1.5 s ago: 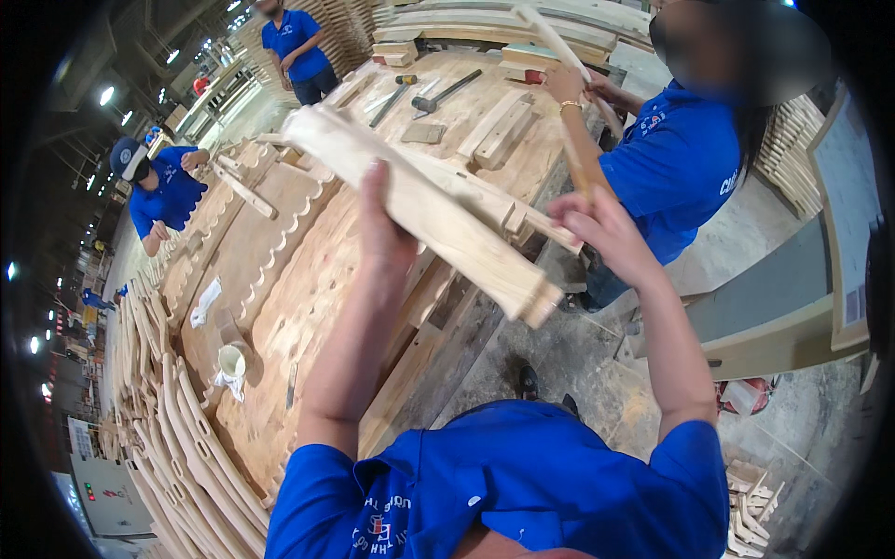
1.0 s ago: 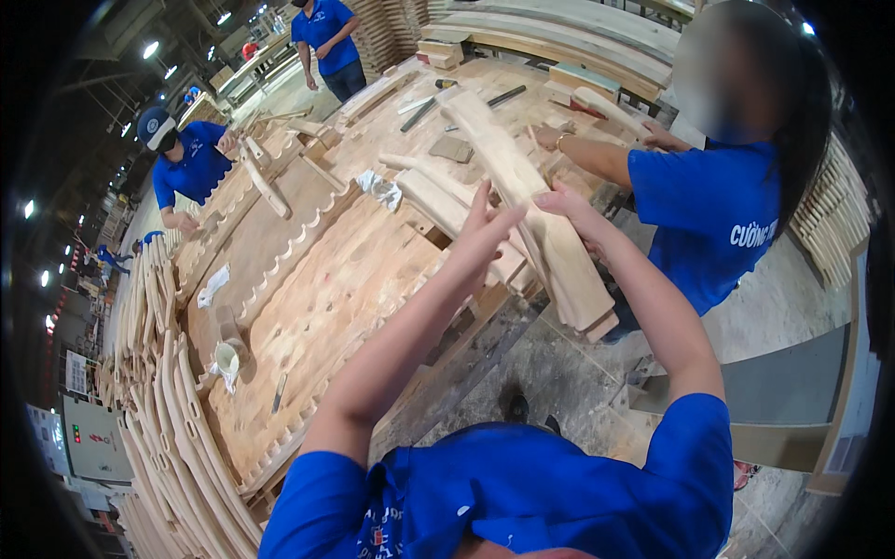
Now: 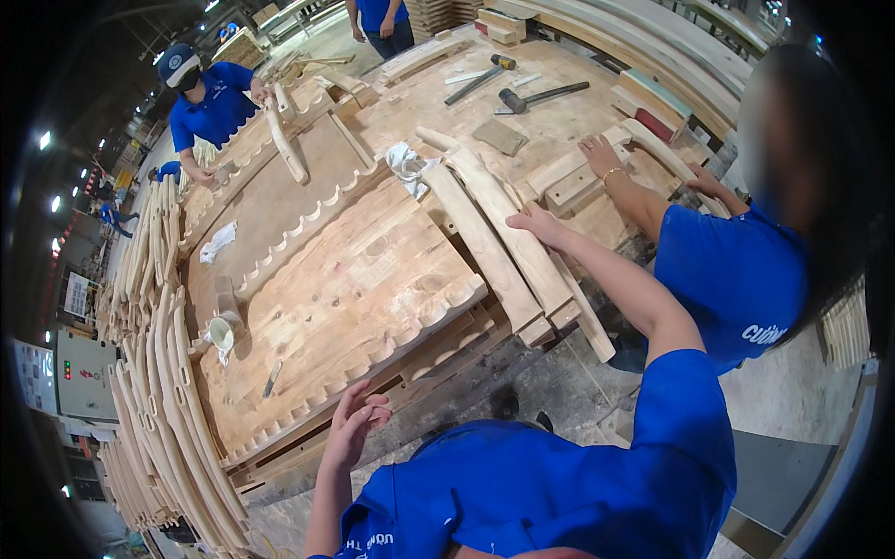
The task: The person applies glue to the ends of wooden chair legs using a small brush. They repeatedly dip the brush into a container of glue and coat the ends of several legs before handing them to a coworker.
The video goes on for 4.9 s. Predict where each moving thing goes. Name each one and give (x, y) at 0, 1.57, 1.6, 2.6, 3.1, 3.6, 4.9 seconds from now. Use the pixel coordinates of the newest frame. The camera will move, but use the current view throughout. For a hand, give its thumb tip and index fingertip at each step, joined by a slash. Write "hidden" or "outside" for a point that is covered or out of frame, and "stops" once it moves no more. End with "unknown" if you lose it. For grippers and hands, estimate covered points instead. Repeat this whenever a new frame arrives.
wide curved wooden slat: (515, 235) (508, 214) stops
thin glue brush stick: hidden (292, 311) (291, 315) (243, 375) (235, 335) (225, 334) (254, 327)
curved wooden chair leg with slot: hidden (144, 426) (146, 422) (163, 434) (220, 418) (239, 404) (225, 424)
left hand: (368, 410)/(368, 383) (198, 482)/(189, 480) (199, 483)/(186, 481) (255, 532)/(233, 522) (310, 500)/(289, 493) (319, 484)/(297, 477) (294, 502)/(288, 495)
right hand: (508, 221)/(519, 220) (288, 319)/(282, 316) (288, 325)/(283, 321) (261, 383)/(266, 382) (245, 324)/(253, 319) (223, 320)/(226, 316) (265, 335)/(271, 336)

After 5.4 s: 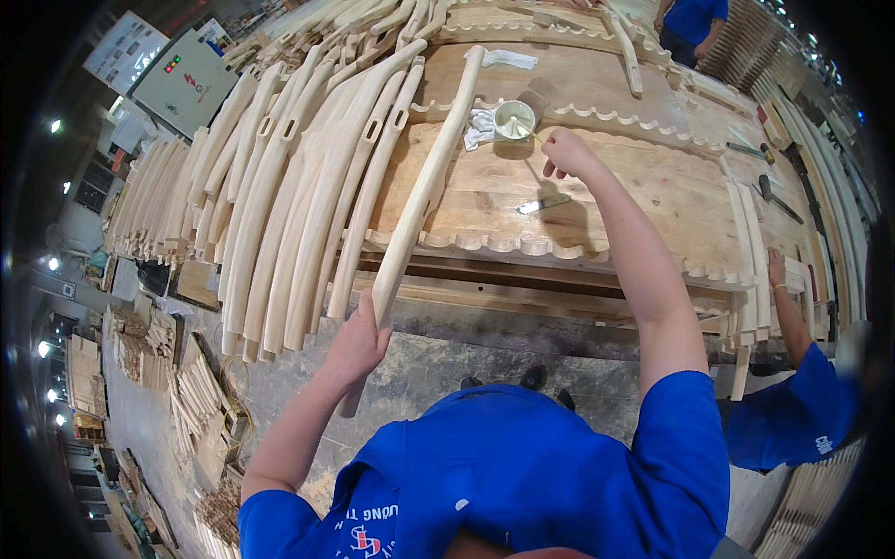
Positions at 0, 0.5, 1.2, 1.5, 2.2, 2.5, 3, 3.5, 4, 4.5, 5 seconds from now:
thin glue brush stick: (538, 140) (539, 127) (523, 147) (520, 147) (518, 150) (517, 152) (519, 152) (520, 150) (518, 158) stops
curved wooden chair leg with slot: (424, 198) (438, 179) (445, 200) (448, 200) (445, 202) (450, 201) (444, 212) (451, 214) (444, 205) stops
small flat metal blade: (544, 204) (544, 204) (544, 204) (544, 204) (544, 204) (544, 204) (544, 204) (544, 204) (546, 208) (537, 159) (455, 191)
left hand: (379, 328)/(363, 290) (378, 313)/(404, 300) (415, 324)/(460, 333) (419, 326)/(465, 335) (419, 327)/(462, 345) (414, 340)/(455, 359) (412, 344)/(453, 361) (413, 345)/(456, 360) (408, 346)/(449, 355) (414, 341)/(452, 350) (419, 340)/(453, 346)
right hand: (546, 149)/(546, 153) (551, 133)/(552, 136) (542, 158)/(540, 163) (541, 156)/(538, 158) (538, 165)/(533, 172) (536, 168)/(536, 176) (538, 170)/(533, 177) (543, 165)/(545, 166) (567, 207)/(568, 199) (564, 164)/(564, 162) (474, 167)/(473, 172)

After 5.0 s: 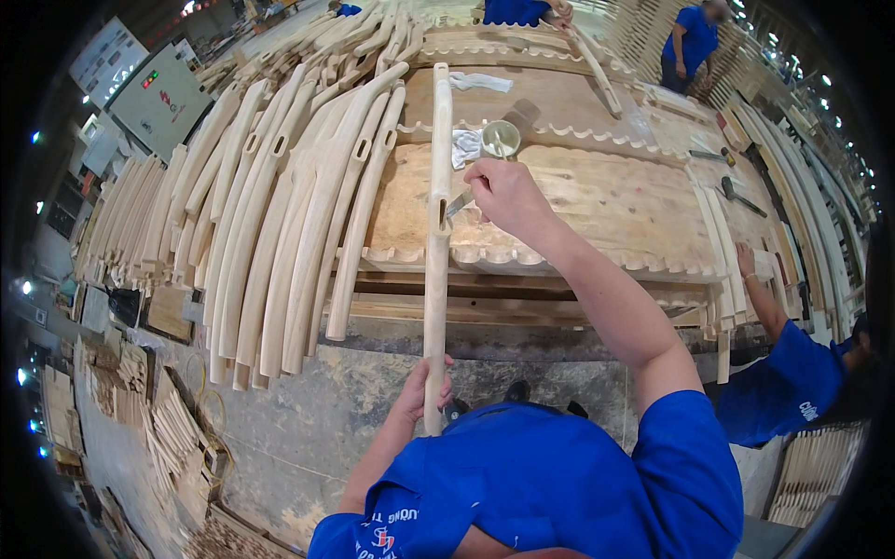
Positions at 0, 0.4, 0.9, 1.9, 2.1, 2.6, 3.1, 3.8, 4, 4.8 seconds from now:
thin glue brush stick: (503, 155) (503, 155) (503, 155) (503, 155) (503, 155) (513, 171) (531, 147) (537, 160) (529, 166) (537, 164)
curved wooden chair leg with slot: (441, 214) (443, 215) (442, 218) (375, 210) (399, 198) (453, 178) (459, 182) (469, 202) (464, 206) (474, 201)
small flat metal blade: (460, 203) (462, 216) (467, 220) (590, 194) (601, 211) stops
left hand: (417, 357)/(450, 361) (425, 359)/(449, 361) (425, 361)/(448, 362) (343, 343)/(318, 307) (365, 355)/(348, 317) (452, 360)/(454, 327) (464, 350)/(463, 332) (463, 353)/(478, 343) (467, 350)/(484, 347) (464, 347)/(484, 361)
right hand: (475, 181)/(472, 186) (470, 198)/(465, 204) (477, 200)/(472, 206) (594, 190)/(588, 189) (601, 188)/(603, 181) (519, 195)/(523, 189) (549, 143)/(549, 144) (545, 175)/(550, 180) (541, 178)/(544, 184) (555, 177)/(557, 175)

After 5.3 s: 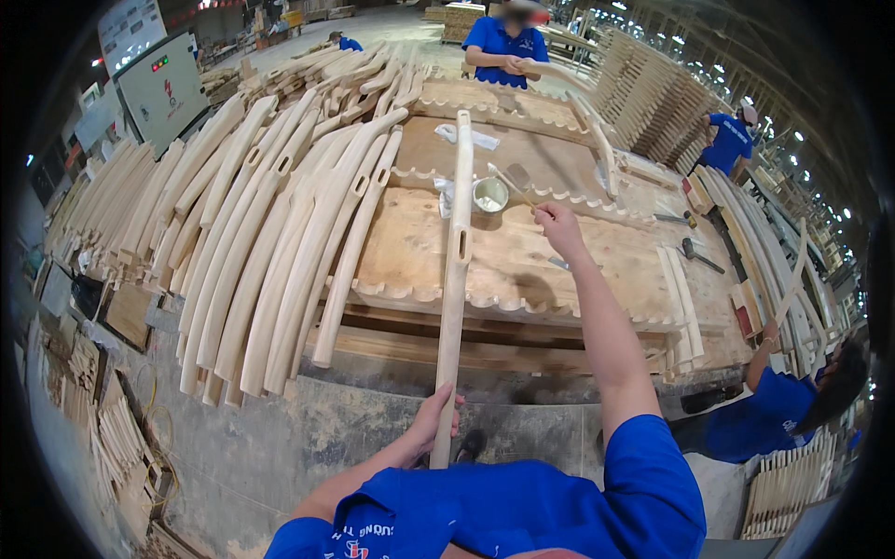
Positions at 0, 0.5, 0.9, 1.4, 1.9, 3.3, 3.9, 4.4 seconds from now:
thin glue brush stick: (522, 194) (506, 245) (498, 247) (498, 240) (499, 243) (502, 256) (449, 230) (444, 230)
right hand: (536, 210)/(534, 214) (523, 252)/(524, 257) (513, 250)/(515, 249) (513, 244)/(517, 244) (510, 246)/(515, 248) (520, 254)/(523, 255) (460, 213)/(468, 215) (464, 203)/(470, 207)

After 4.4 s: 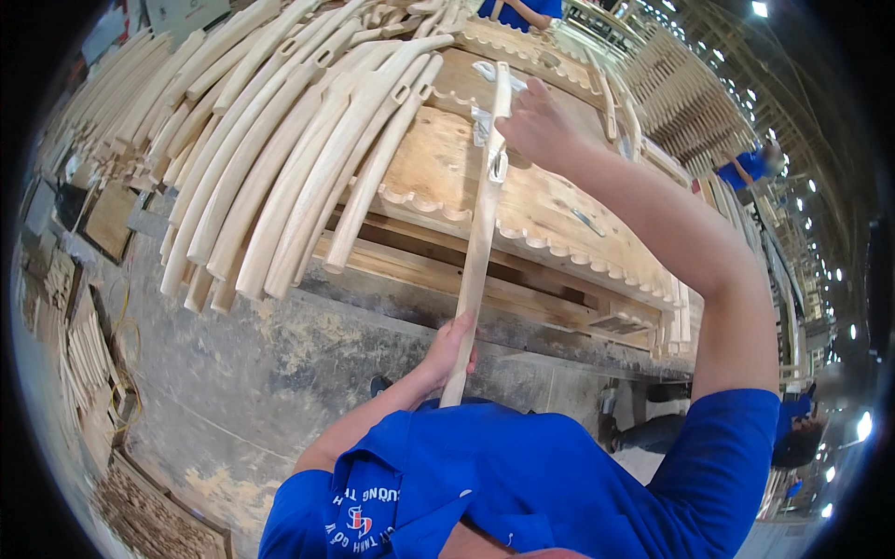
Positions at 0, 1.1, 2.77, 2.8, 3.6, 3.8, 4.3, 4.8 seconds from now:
thin glue brush stick: (499, 151) (534, 168) (531, 186) (531, 186) (530, 210) (590, 251) (705, 395) (688, 439)
curved wooden chair leg with slot: (495, 168) (496, 167) (495, 163) (495, 163) (500, 175) (532, 175) (702, 243) (689, 247)
left hand: (468, 312)/(478, 333) (451, 308)/(469, 329) (447, 305)/(466, 328) (448, 305)/(466, 328) (463, 328)/(458, 332) (485, 335)/(475, 333) (665, 332)/(655, 339) (680, 321)/(673, 336)
right hand: (520, 132)/(524, 138) (553, 176)/(550, 179) (546, 191)/(548, 191) (546, 192)/(548, 192) (540, 234)/(539, 236) (594, 275)/(589, 277) (692, 408)/(686, 406) (680, 449)/(675, 448)

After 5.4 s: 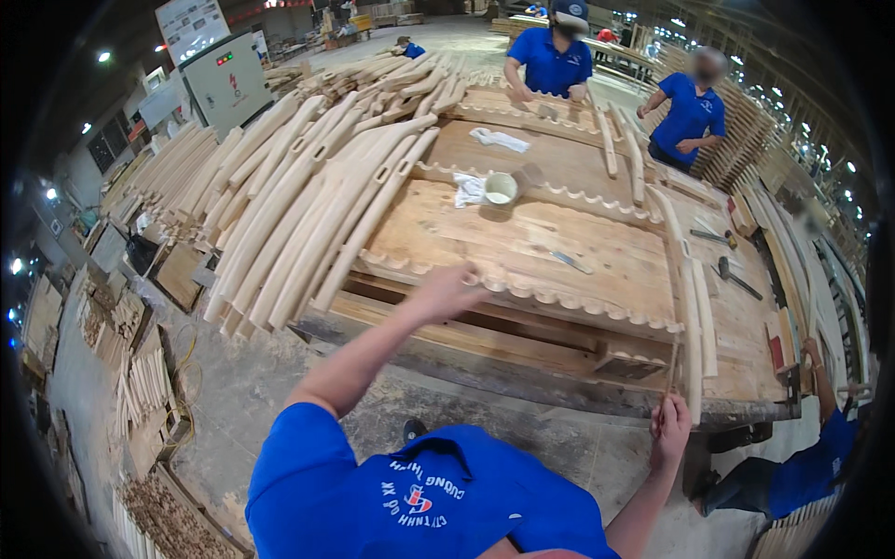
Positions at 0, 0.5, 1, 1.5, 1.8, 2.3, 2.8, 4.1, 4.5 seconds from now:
thin glue brush stick: (671, 372) (531, 215) (524, 201) (529, 212) (532, 207) (534, 202) (533, 203) (468, 207) (468, 210)
curved wooden chair leg with slot: (316, 151) (316, 151) (319, 150) (379, 129) (442, 184) (430, 210) (433, 222) stops
left hand: (487, 295)/(479, 278) (270, 250)/(259, 233) (259, 244)/(261, 235) (317, 285)/(317, 266) (410, 336)/(406, 316) (431, 359)/(423, 338) (429, 360)/(421, 330) stops
right hand: (669, 401)/(662, 403) (548, 221)/(553, 222) (534, 204)/(536, 203) (537, 222)/(540, 222) (535, 218)/(539, 218) (537, 213)/(542, 214) (539, 215)/(541, 218) (485, 212)/(490, 216) (483, 213)/(486, 212)

